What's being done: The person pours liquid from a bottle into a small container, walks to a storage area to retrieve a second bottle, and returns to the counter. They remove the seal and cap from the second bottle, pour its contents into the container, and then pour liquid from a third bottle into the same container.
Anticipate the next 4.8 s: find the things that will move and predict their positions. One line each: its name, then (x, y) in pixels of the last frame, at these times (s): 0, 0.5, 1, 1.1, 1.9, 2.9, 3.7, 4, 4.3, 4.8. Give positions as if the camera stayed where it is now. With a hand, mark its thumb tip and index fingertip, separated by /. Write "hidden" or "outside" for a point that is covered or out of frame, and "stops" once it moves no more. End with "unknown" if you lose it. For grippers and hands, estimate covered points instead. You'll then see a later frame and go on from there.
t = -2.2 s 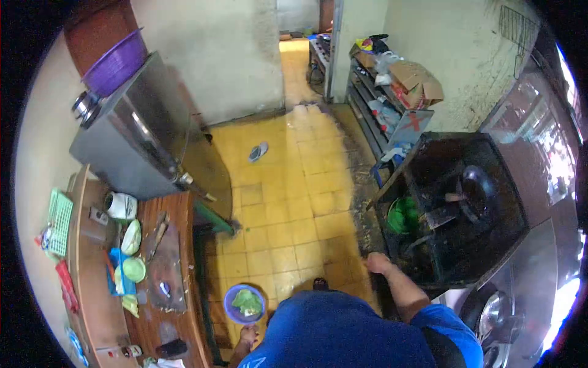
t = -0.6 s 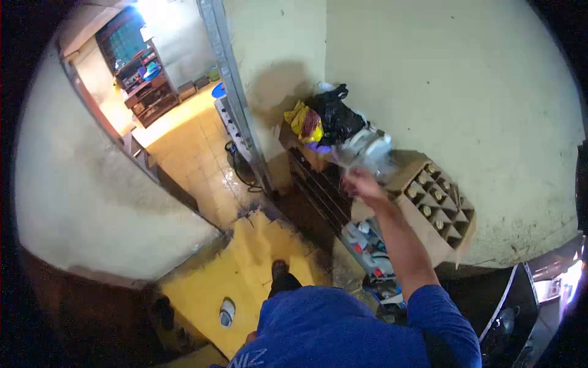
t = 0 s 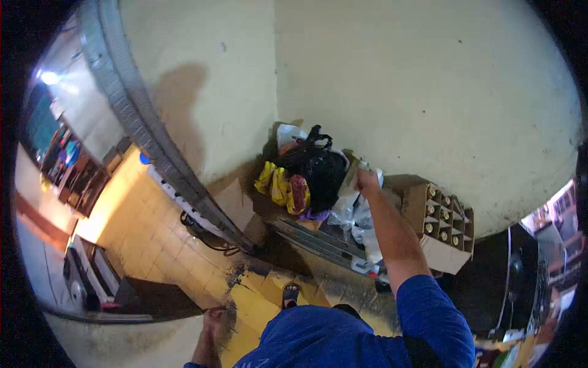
translucent plastic jug: (352, 184) (462, 236) outside outside hidden hidden hidden hidden hidden hidden
white jug cap: (364, 165) (499, 209) outside outside hidden hidden hidden hidden hidden hidden
left hand: (215, 304)/(218, 307) (282, 282)/(283, 279) outside outside unknown
right hand: (354, 169)/(356, 173) (500, 236)/(499, 241) outside outside unknown

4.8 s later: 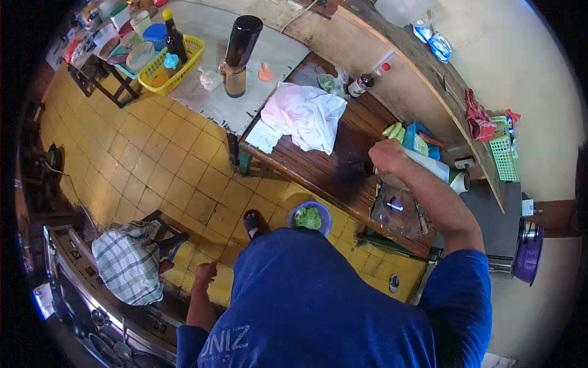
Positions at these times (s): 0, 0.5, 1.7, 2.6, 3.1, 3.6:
translucent plastic jug: (418, 172) (416, 168) (391, 200) (414, 329) (413, 322) (403, 322)
left hand: (215, 259)/(215, 267) (215, 260)/(215, 266) (231, 238)/(228, 236) (415, 323)/(419, 321) (411, 317)/(415, 320) (398, 311)/(403, 314)
right hand: (382, 161)/(383, 159) (377, 161)/(376, 158) (398, 191)/(403, 192) (409, 332)/(412, 332) (409, 327)/(412, 327) (404, 327)/(405, 327)

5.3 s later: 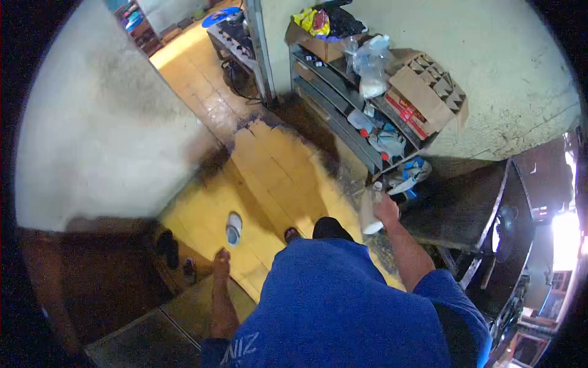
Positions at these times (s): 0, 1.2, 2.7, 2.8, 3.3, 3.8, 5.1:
left hand: (228, 253)/(227, 250) (209, 171)/(208, 176) (192, 139)/(193, 145) (196, 129)/(198, 135) (199, 128)/(202, 137) (298, 133)/(303, 140) (368, 225)/(366, 220)
right hand: (375, 202)/(380, 196) (333, 104)/(330, 106) (224, 72)/(229, 72) (224, 71)/(228, 69) (188, 82)/(191, 82) (217, 111)/(215, 114) (276, 307)/(271, 304)

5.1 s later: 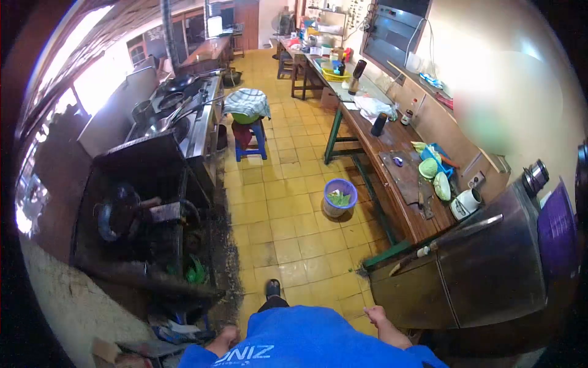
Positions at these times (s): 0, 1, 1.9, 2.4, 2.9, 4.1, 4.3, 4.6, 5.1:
clear bottle of amber liquid: hidden (338, 55) (338, 55) (338, 55) (338, 55) (305, 61) (301, 63) (304, 68) (325, 68)
left hand: (240, 327)/(239, 329) (246, 187)/(245, 192) (275, 81)/(274, 81) (269, 84)/(268, 86) (290, 48)/(289, 50) (303, 51)/(309, 52) (299, 57)/(306, 57) (302, 62)/(307, 63) (323, 61)/(323, 63)
right hand: (363, 307)/(365, 311) (328, 129)/(329, 133) (317, 57)/(317, 58) (327, 41)/(329, 42) (335, 49)/(338, 49) (307, 51)/(306, 52) (305, 50)/(303, 51) (310, 54)/(306, 55) (328, 51)/(331, 51)

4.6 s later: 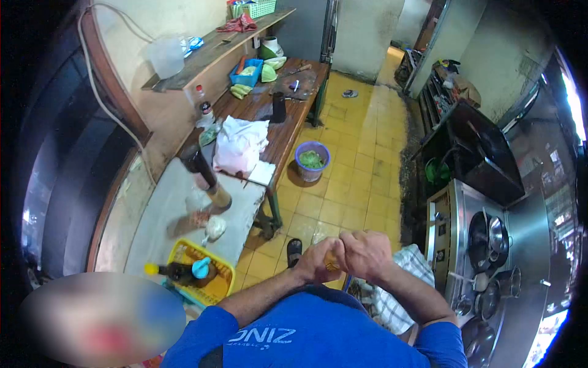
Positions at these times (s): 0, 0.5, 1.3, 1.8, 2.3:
clear bottle of amber liquid: (332, 262) (330, 163) (311, 116) (290, 117) (272, 128)
small white bottle cap: hidden hidden (317, 67) (307, 94) (300, 90)
left hand: (340, 268)/(337, 245) (334, 166)/(350, 147) (322, 103)/(311, 91) (302, 99)/(287, 91) (283, 111)/(267, 110)
right hand: (338, 242)/(349, 243) (342, 132)/(338, 122) (330, 74)/(320, 66) (309, 96)/(309, 93) (304, 98)/(304, 94)

